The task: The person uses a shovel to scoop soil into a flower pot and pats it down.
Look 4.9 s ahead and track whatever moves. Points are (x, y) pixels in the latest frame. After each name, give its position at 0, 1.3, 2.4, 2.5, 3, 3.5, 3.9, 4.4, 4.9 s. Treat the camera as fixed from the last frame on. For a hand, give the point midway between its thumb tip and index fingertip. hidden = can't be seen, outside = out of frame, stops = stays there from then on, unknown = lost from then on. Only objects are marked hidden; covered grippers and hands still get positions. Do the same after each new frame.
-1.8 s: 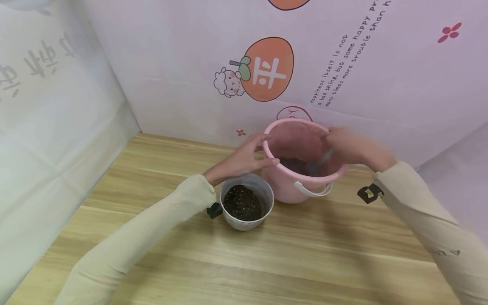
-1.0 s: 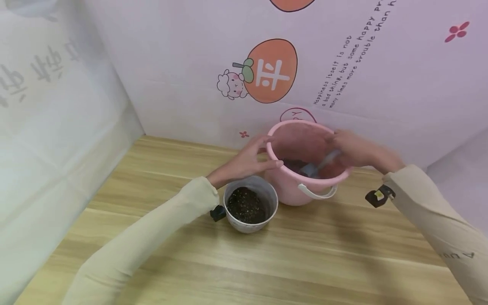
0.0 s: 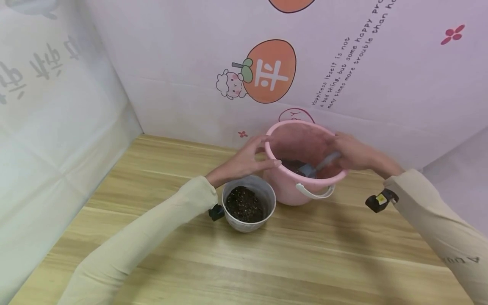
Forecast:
small light blue shovel: (321, 164) (311, 164) (319, 156) (319, 156) (322, 156) (323, 156) (323, 155) (322, 155) (313, 161)
left hand: (280, 150) (280, 150) (270, 153) (269, 154) (260, 176) (249, 196) stops
right hand: (328, 169) (324, 164) (341, 159) (341, 159) (343, 159) (346, 160) (346, 160) (346, 160) (335, 165)

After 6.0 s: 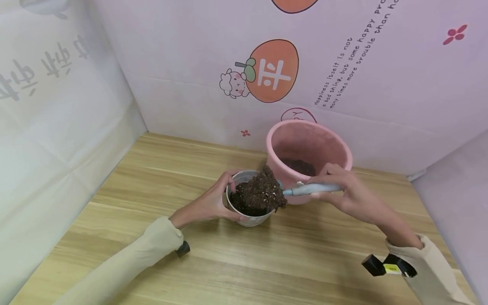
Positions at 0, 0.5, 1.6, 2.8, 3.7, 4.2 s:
small light blue shovel: (291, 191) (287, 194) (278, 186) (282, 185) (297, 169) (318, 152)
left hand: (244, 205) (249, 195) (254, 194) (251, 196) (253, 182) (263, 156)
right hand: (312, 193) (307, 194) (302, 187) (315, 185) (324, 174) (346, 159)

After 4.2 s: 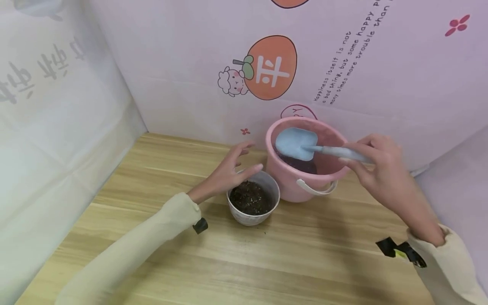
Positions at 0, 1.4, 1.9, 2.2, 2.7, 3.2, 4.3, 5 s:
small light blue shovel: (318, 149) (321, 156) (303, 154) (301, 155) (301, 156) (301, 157) (307, 158) (317, 152)
left hand: (263, 154) (284, 146) (284, 146) (284, 147) (284, 147) (285, 147) (285, 148) (277, 146)
right hand: (346, 156) (328, 155) (314, 152) (310, 154) (310, 157) (308, 157) (326, 158) (339, 154)

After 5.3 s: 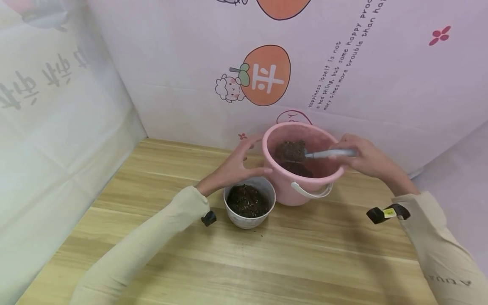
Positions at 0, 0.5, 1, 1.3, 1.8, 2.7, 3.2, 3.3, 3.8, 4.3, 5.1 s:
small light blue shovel: (312, 155) (314, 155) (315, 156) (318, 156) (316, 157) (307, 160) (310, 155) (309, 156) (296, 166) (284, 178) (274, 187)
left hand: (271, 153) (262, 159) (256, 182) (253, 189) (254, 197) (249, 195) (252, 194) (252, 194) (249, 191) stops
right hand: (334, 158) (335, 159) (338, 160) (340, 161) (340, 162) (332, 165) (334, 161) (334, 161) (318, 169) (308, 181) (294, 189)

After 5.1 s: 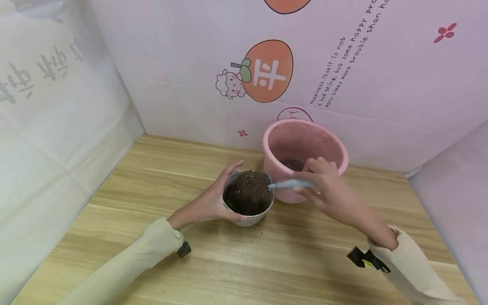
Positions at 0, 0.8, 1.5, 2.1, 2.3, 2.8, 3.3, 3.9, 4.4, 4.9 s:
small light blue shovel: (276, 186) (273, 178) (261, 199) (268, 185) (268, 185) (275, 178) (286, 166) (305, 148) (319, 149) (322, 159)
left hand: (249, 190) (249, 192) (250, 192) (250, 193) (249, 193) (250, 188) (254, 169) (261, 154) (274, 150) (281, 150)
right hand: (296, 187) (300, 180) (289, 195) (298, 182) (300, 181) (304, 178) (315, 171) (332, 154) (343, 151) (337, 155)

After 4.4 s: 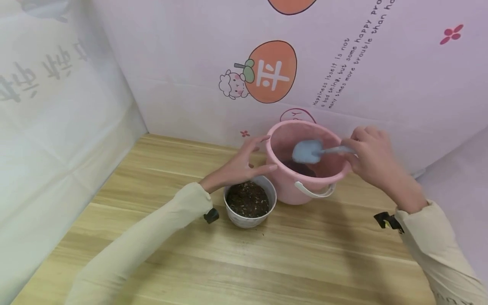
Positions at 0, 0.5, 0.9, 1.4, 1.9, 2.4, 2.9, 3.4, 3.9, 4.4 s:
small light blue shovel: (322, 151) (324, 161) (318, 165) (315, 167) (317, 167) (318, 168) (317, 170) (318, 162) (320, 158) (320, 158)
right hand: (346, 153) (340, 157) (323, 163) (318, 168) (323, 172) (325, 172) (327, 170) (339, 162) (344, 160) (345, 160)

